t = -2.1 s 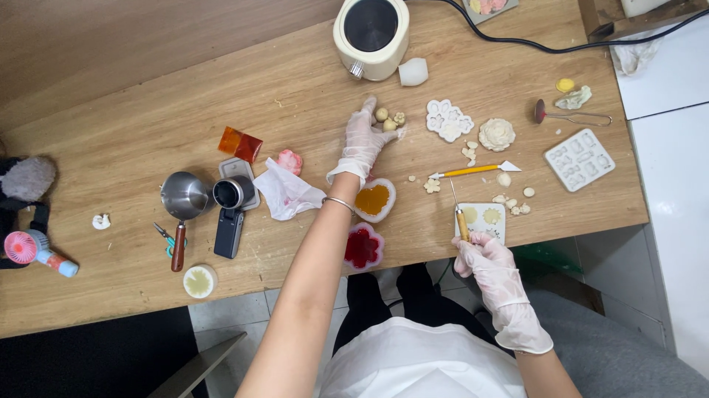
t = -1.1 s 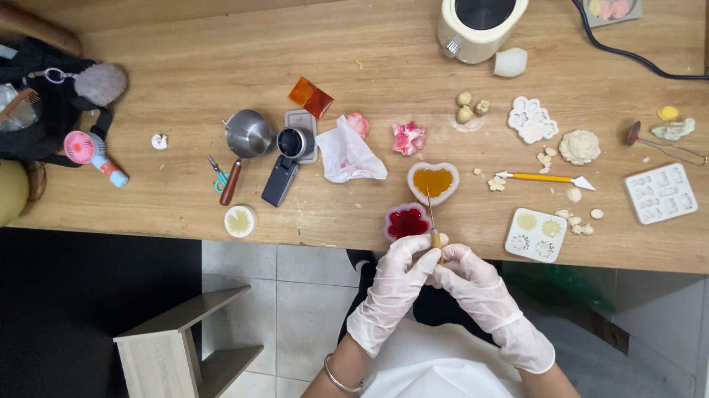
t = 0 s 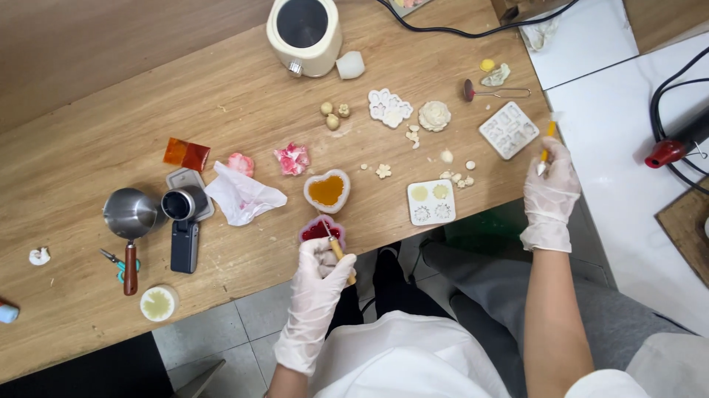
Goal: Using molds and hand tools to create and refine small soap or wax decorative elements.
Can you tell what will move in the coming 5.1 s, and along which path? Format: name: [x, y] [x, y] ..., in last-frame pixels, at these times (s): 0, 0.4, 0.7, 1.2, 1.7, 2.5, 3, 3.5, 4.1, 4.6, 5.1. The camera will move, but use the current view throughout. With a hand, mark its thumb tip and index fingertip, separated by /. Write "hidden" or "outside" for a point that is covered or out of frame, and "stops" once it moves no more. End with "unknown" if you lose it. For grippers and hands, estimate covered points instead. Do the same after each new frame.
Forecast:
wooden-handled needle tool: [338, 252] [389, 197] [389, 187] [383, 183] [383, 183] hidden hidden hidden hidden hidden hidden
yellow sculpting tool with white tips: [548, 144] [552, 120] [552, 129] stops
white square four-flower mold: [431, 202] [431, 202] [431, 202] [431, 202] [431, 201] [426, 196] [430, 182] [429, 184] [429, 178] [436, 172] [424, 168]
pale yellow wax flower: [441, 191] [441, 191] [441, 191] [441, 191] [437, 187] [435, 170] [434, 157] [431, 159] [433, 147] [445, 142] [460, 122]
pale yellow wax flower: [420, 193] [420, 193] [420, 193] [420, 193] hidden hidden [420, 177] [422, 180] [427, 174] stops
left hand: [352, 260]/[333, 244] [393, 224]/[378, 206] [392, 222]/[377, 201] [409, 217]/[396, 184] [433, 213]/[427, 169] [440, 179]/[427, 181] [414, 149]/[423, 158] [412, 155]/[422, 163] [416, 148]/[424, 153] [432, 149]/[431, 152] [417, 148]/[416, 156]
right hand: [532, 157]/[544, 141] [542, 151]/[547, 134] [467, 183]/[477, 148] [458, 196]/[463, 154] [463, 177]/[473, 160] [457, 164]/[457, 164] [455, 144]/[449, 147] [447, 141]/[443, 143] [433, 162]/[440, 133] [440, 152]/[451, 130] [472, 124]/[462, 108]

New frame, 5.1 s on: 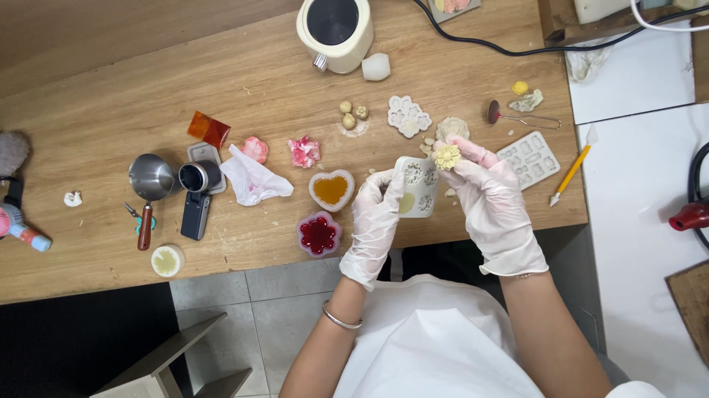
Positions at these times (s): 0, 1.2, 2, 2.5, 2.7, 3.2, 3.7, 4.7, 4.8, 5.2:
white square four-flower mold: [414, 188] [408, 188] [410, 223] [404, 212] [405, 211] [407, 204] [403, 170] [399, 165] [400, 169] [396, 174]
pale yellow wax flower: [446, 157] outside stops
pale yellow wax flower: [405, 202] [395, 199] hidden hidden hidden [397, 210] [406, 186] [414, 178] [416, 182] [412, 189]
left hand: [401, 173]/[404, 177] [379, 162]/[385, 168] [398, 183]/[401, 195] [386, 182]/[388, 195] [388, 178]/[389, 196] [391, 174]/[395, 189] [382, 172]/[387, 173] [384, 177]/[386, 171] [389, 178]/[387, 171] [393, 175]/[397, 171]
right hand: [458, 161]/[454, 141] [441, 46]/[436, 36] [408, 193]/[408, 188] [405, 183]/[403, 172] [403, 180]/[401, 168] [410, 172]/[411, 173] [402, 200]/[410, 174] [409, 195]/[414, 163] [411, 199]/[412, 166] [410, 207]/[404, 171]

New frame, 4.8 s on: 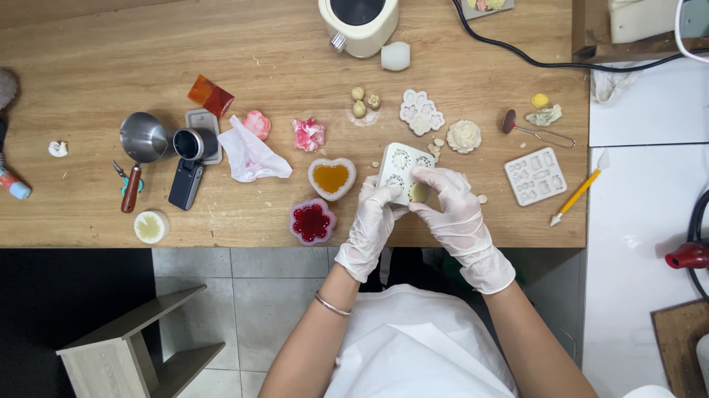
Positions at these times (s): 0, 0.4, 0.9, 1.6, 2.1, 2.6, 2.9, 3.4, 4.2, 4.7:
white square four-flower mold: [404, 176] [400, 180] [401, 177] [404, 178] [405, 171] [401, 174] [413, 173] [414, 174] [409, 203] [393, 196]
pale yellow wax flower: [419, 192] [414, 199] [416, 194] [419, 194] [430, 185] [470, 140] [483, 36] outside [497, 7] [497, 7]
left hand: [392, 183]/[392, 175] [396, 180]/[402, 176] [399, 177]/[401, 172] [397, 175]/[404, 171] [399, 173]/[406, 168] [408, 189]/[399, 170] [399, 184]/[404, 165] [415, 189]/[413, 166] [405, 210]/[417, 189] [402, 211]/[400, 194]
right hand: [410, 208]/[418, 175] [409, 215]/[409, 179] [410, 211]/[414, 172] [410, 209]/[415, 176] [423, 196]/[434, 169] [488, 140]/[485, 117] [487, 26]/[494, 13] outside [423, 184]/[421, 171] [402, 177]/[405, 167]

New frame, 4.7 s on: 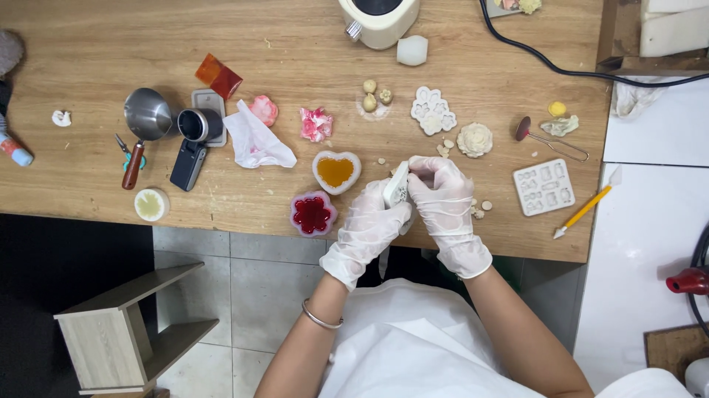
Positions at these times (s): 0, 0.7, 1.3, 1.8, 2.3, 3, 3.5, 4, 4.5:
yellow sculpting tool with white tips: [587, 206] [587, 206] [587, 206] [587, 206] [586, 200] [584, 194] [623, 218] [637, 228] [642, 192]
white square four-flower mold: [398, 193] [391, 191] [412, 167] [421, 189] [391, 202] [366, 231] [438, 221] [533, 177] [519, 179]
white mold with small rectangular cavities: [544, 187] [544, 187] [544, 187] [544, 187] [544, 187] [544, 187] [544, 187] [544, 187] [526, 192]
left hand: [406, 209]/[405, 192] [396, 198]/[393, 180] [421, 179]/[418, 156] [424, 201]/[427, 182] [391, 207]/[389, 190] [348, 211]/[360, 214] [427, 228]/[423, 200] [531, 192]/[514, 165] [510, 198]/[471, 169]
right hand: [409, 175]/[413, 165] outside [429, 172]/[434, 158] [423, 196]/[429, 192] outside [567, 209]/[586, 210] [598, 221]/[600, 225] [622, 239]/[640, 232] [555, 179]/[572, 168]

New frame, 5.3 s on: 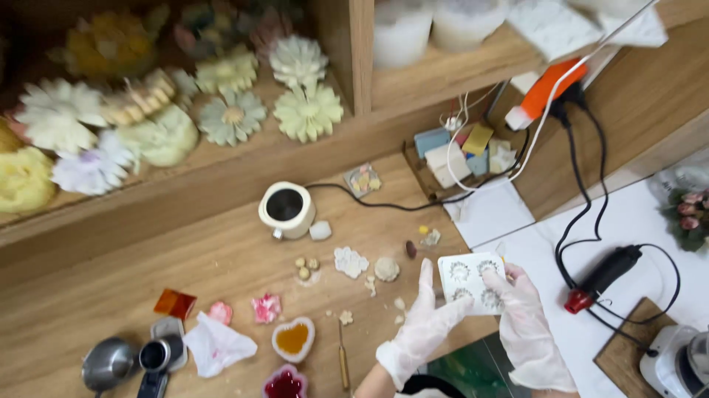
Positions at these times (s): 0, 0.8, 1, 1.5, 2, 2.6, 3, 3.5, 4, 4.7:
white square four-flower mold: [474, 283] [446, 158] [487, 16] hidden hidden hidden hidden hidden hidden hidden
white mold with small rectangular cavities: [471, 287] [416, 171] [460, 43] hidden hidden hidden hidden hidden hidden hidden
white scalloped blossom mold: [350, 261] [350, 261] [350, 261] [350, 261] [350, 261] [350, 261] [338, 254] [339, 252] [365, 292] [370, 289]
small white wax blossom: [342, 280] [342, 280] [342, 280] [342, 280] [342, 280] [342, 280] [344, 270] [347, 258] [383, 294] [387, 290]
left hand: [469, 301]/[425, 264] [408, 215]/[377, 152] [405, 212]/[398, 160] [412, 222]/[412, 214] [449, 275]/[448, 266] [366, 342]/[344, 327] [340, 253]/[312, 259] [334, 252]/[329, 259] [369, 298]/[363, 292] [371, 293]/[357, 286]
right hand: [486, 274]/[489, 264] [456, 201]/[445, 143] [483, 77]/[487, 9] outside outside [463, 300]/[454, 283] [449, 323]/[443, 308] [434, 301]/[429, 282] [389, 276]/[385, 281] [391, 274]/[380, 282]

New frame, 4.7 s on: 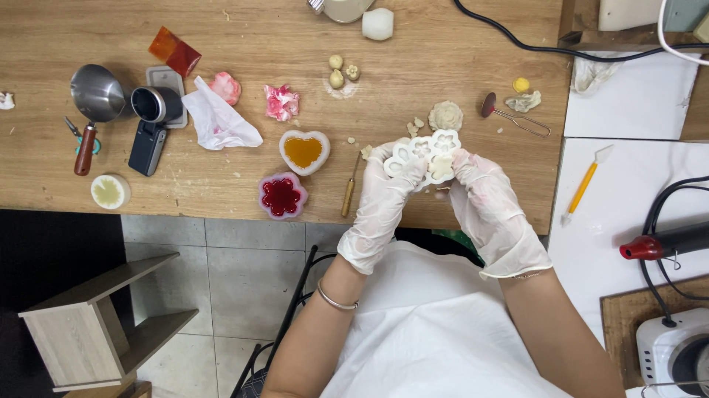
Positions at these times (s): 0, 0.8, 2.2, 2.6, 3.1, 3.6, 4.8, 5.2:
white scalloped blossom mold: [422, 158] [395, 142] [398, 175] [405, 174] [405, 184] [410, 188] [394, 222] [393, 223]
small white wax blossom: [441, 167] [416, 148] [406, 174] [420, 171] [413, 172] [416, 171] [412, 185] [414, 181]
left hand: [419, 162]/[405, 145] [401, 153]/[363, 131] [396, 150]/[411, 155] [405, 153]/[417, 158] [397, 151]/[414, 156] [402, 153]/[398, 140] [402, 182]/[409, 186] [399, 185]/[401, 188]
right hand: [458, 150]/[437, 153] [440, 143]/[448, 130] [397, 192]/[410, 169] [405, 188]/[436, 152] [411, 186]/[432, 161] [419, 181]/[419, 161] [420, 178]/[417, 172] [424, 173]/[419, 171]

